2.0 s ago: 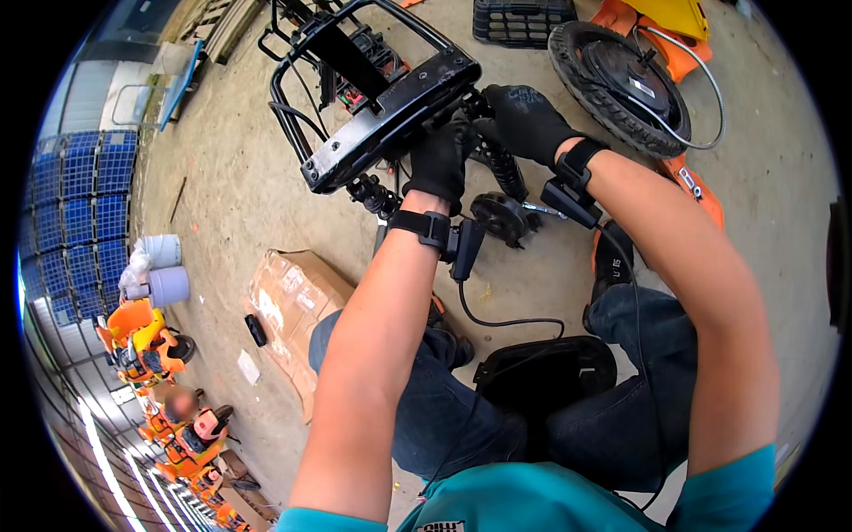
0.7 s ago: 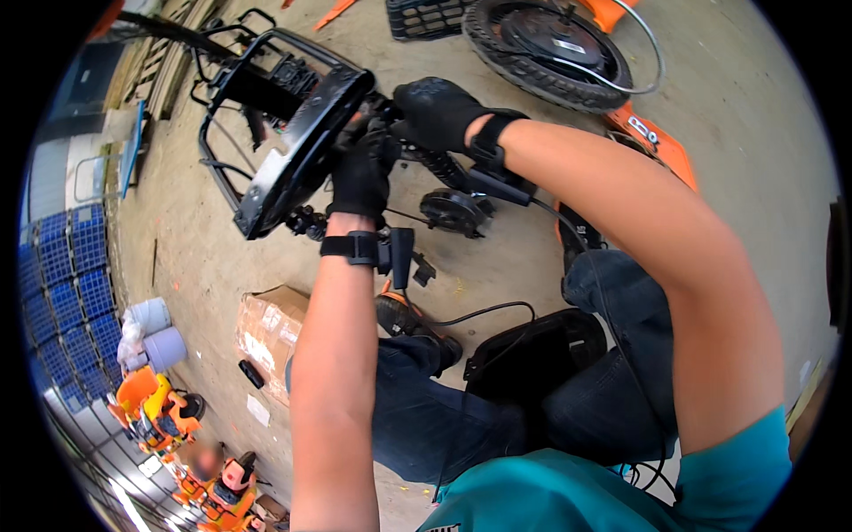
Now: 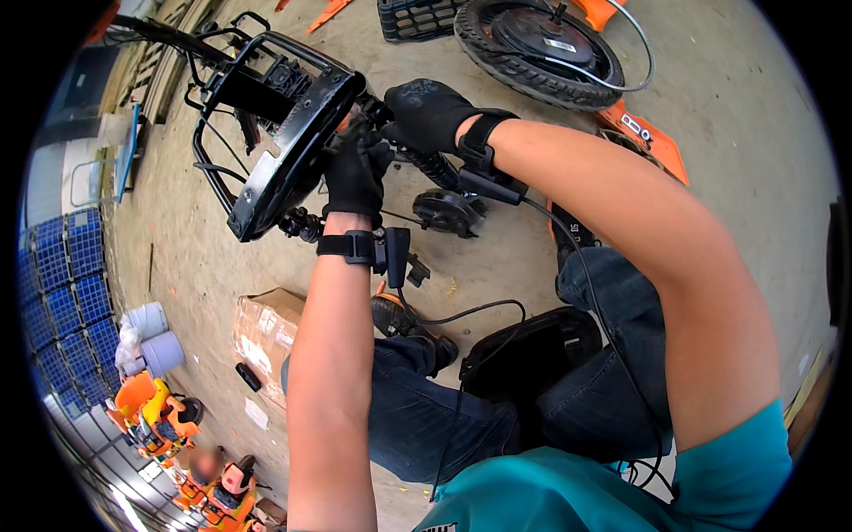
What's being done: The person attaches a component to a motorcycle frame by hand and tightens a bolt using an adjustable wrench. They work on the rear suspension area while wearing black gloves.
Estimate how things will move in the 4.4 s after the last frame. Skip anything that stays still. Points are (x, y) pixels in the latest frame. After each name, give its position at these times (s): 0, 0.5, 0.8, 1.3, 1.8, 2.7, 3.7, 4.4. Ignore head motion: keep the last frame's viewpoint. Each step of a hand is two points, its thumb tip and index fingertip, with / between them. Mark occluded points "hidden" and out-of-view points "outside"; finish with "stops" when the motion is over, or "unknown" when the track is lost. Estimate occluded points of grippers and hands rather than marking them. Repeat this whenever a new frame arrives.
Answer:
round black drum brake assembly: (446, 211) (446, 211) (446, 211) (446, 212) (445, 213) (428, 255) (433, 259) (433, 259)
left hand: (358, 125)/(369, 121) (364, 123)/(371, 118) (370, 128)/(373, 120) (435, 239)/(425, 217) (498, 326)/(491, 320) (495, 325)/(485, 315) (413, 307)/(403, 287) (433, 280)/(427, 275)
right hand: (387, 132)/(400, 114) (393, 129)/(401, 114) (394, 127)/(402, 113) (468, 170)/(474, 162) (465, 211)/(471, 191) (446, 281)/(440, 249) (415, 191)/(408, 180) (435, 186)/(428, 183)

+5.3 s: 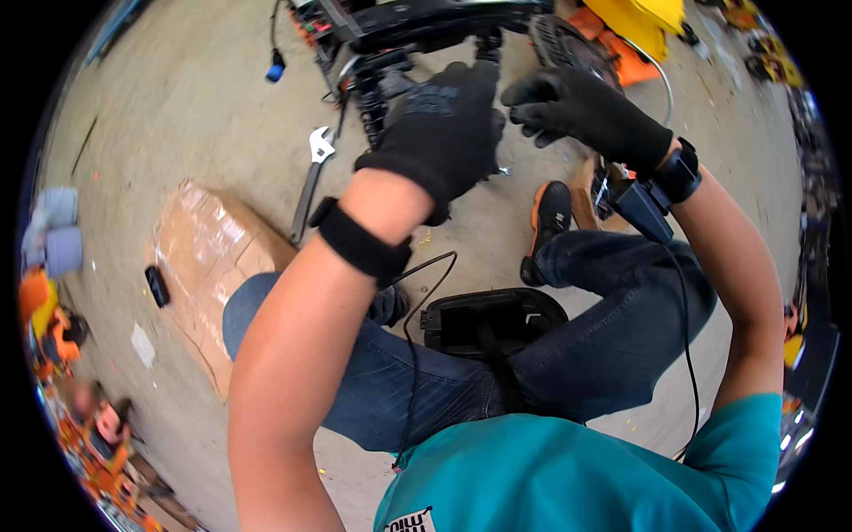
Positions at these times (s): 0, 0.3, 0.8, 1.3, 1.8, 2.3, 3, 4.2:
small silver open-end wrench: (502, 170) (502, 170) (502, 170) (502, 170) (502, 170) (502, 170) (502, 170) (476, 158)
left hand: (491, 112)/(488, 81) (510, 122)/(506, 96) (513, 134)/(514, 118) (493, 162)/(496, 142) (441, 187)/(439, 180) (466, 213)/(466, 210) (485, 212)/(482, 205) (447, 165)/(446, 159)
right hand: (524, 111)/(515, 105) (526, 105)/(514, 98) (535, 111)/(525, 109) (524, 146)/(514, 143) (560, 140)/(559, 130) (593, 121)/(589, 108) (681, 66)/(674, 56) (475, 165)/(476, 145)

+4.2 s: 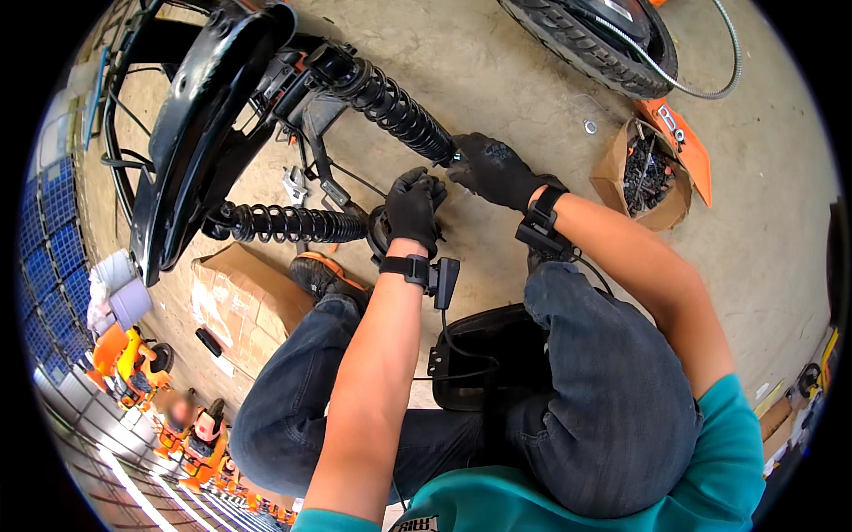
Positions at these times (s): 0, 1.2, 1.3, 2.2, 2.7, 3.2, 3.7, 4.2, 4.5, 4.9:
left hand: (425, 178)/(425, 168) (430, 170)/(432, 165) (431, 171)/(433, 165) (418, 166)/(427, 160) (399, 156)/(410, 154) (400, 153)/(417, 159) (421, 163)/(431, 168) (427, 165)/(438, 172) (421, 162)/(435, 168) (412, 163)/(425, 166)

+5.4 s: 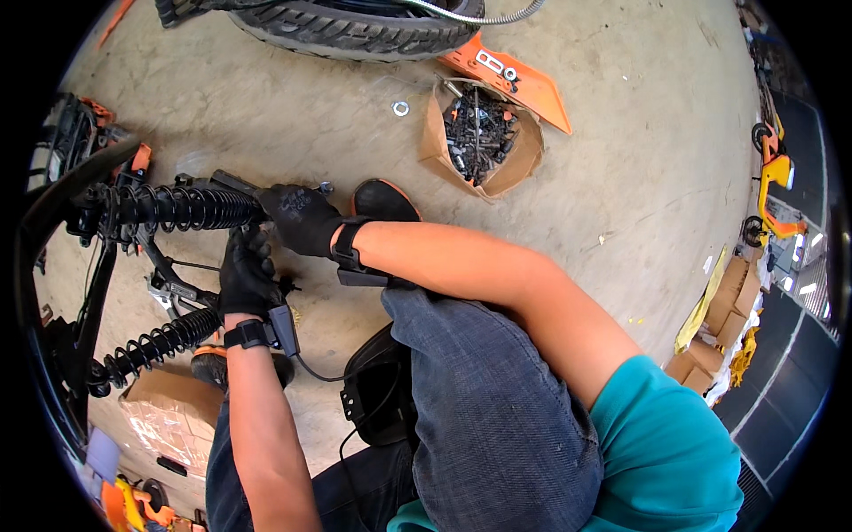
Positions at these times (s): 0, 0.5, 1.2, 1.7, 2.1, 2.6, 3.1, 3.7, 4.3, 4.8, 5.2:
small silver open-end wrench: hidden hidden (273, 210) (276, 206) (277, 206) (278, 205) (279, 204) (300, 194) (324, 198) (340, 160) (266, 178)
left hand: (244, 230)/(258, 228) (245, 226)/(255, 223) (245, 221)/(267, 223) (256, 227)/(260, 223) (257, 229)/(270, 225) (245, 224)/(271, 230) (256, 219)/(265, 221) (266, 234)/(282, 233) (353, 288)/(357, 295) (263, 313)/(272, 309) (176, 391)/(181, 376)
right hand: (277, 222)/(265, 200) (277, 220)/(268, 202) (276, 225)/(267, 199) (278, 225)/(267, 195) (282, 225)/(271, 195) (282, 225)/(268, 192) (284, 223)/(271, 193) (298, 182)/(295, 156) (338, 180)/(333, 175) (349, 161)/(354, 151) (304, 161)/(306, 137)

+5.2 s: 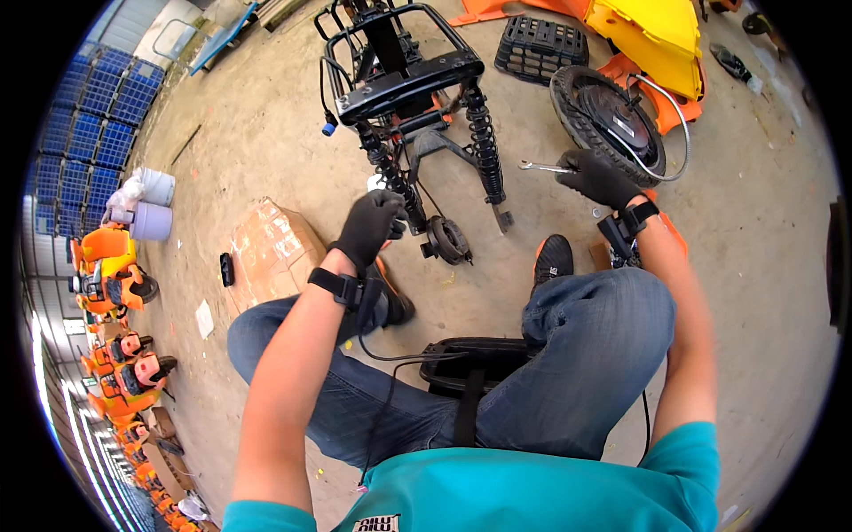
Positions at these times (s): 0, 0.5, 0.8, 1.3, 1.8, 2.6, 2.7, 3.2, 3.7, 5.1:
large adjustable wrench: (375, 184) (375, 184) (360, 214) (372, 208) (361, 212) (315, 201) (345, 191) (295, 184) (311, 177) (344, 203)
small silver open-end wrench: (550, 168) (490, 156) (461, 166) (482, 165) (461, 167) (376, 144) (395, 180) (339, 179) (393, 165) (395, 136)
left hand: (396, 200)/(403, 202) (353, 209)/(347, 215) (370, 237)/(363, 237) (375, 231)/(369, 226) (378, 216)/(379, 221) (338, 187)/(371, 181) (360, 178)/(401, 172) (310, 173)/(345, 162) (333, 175)/(353, 169) (367, 192)/(380, 178)
right hand: (563, 177)/(567, 171) (536, 154)/(519, 135) (532, 176)/(506, 152) (535, 182)/(522, 164) (520, 182)/(502, 172) (412, 147)/(410, 139) (403, 177)/(404, 169) (363, 181)/(371, 193) (407, 136)/(424, 142) (378, 159)/(387, 166)

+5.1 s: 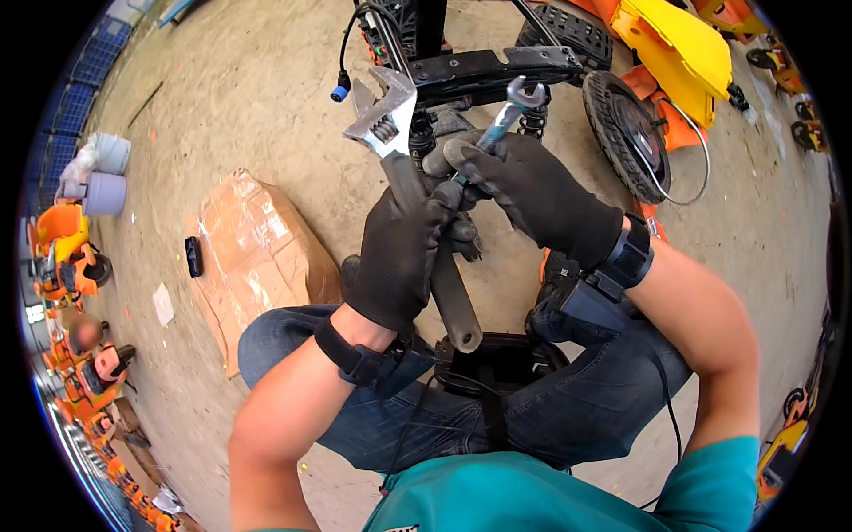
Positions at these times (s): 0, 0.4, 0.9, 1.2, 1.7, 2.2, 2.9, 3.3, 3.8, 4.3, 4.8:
large adjustable wrench: (415, 209) (405, 212) (403, 226) (404, 229) (409, 233) (395, 207) (368, 183) (422, 156) (618, 92) (622, 89) (567, 89)
small silver open-end wrench: (494, 133) (473, 146) (460, 132) (458, 127) (456, 129) (427, 187) (365, 186) (359, 183) (363, 154) hidden hidden
left hand: (444, 197)/(456, 179) (419, 185)/(430, 176) (416, 190)/(428, 189) (419, 188)/(431, 190) (419, 190)/(432, 192) (402, 180)/(419, 166) (355, 166)/(377, 141) (363, 163)/(378, 146) (376, 159)/(376, 135) (357, 153)/(370, 144) (359, 147)/(360, 137)
right hand: (460, 156)/(457, 161) (484, 170)/(496, 160) (472, 140)/(482, 134) (473, 139)/(482, 133) (466, 145)/(472, 135) (435, 201)/(426, 181) (402, 256)/(419, 241) (452, 219)/(468, 189) (588, 103)/(568, 100) (585, 103)/(577, 111) (564, 135)/(560, 122)

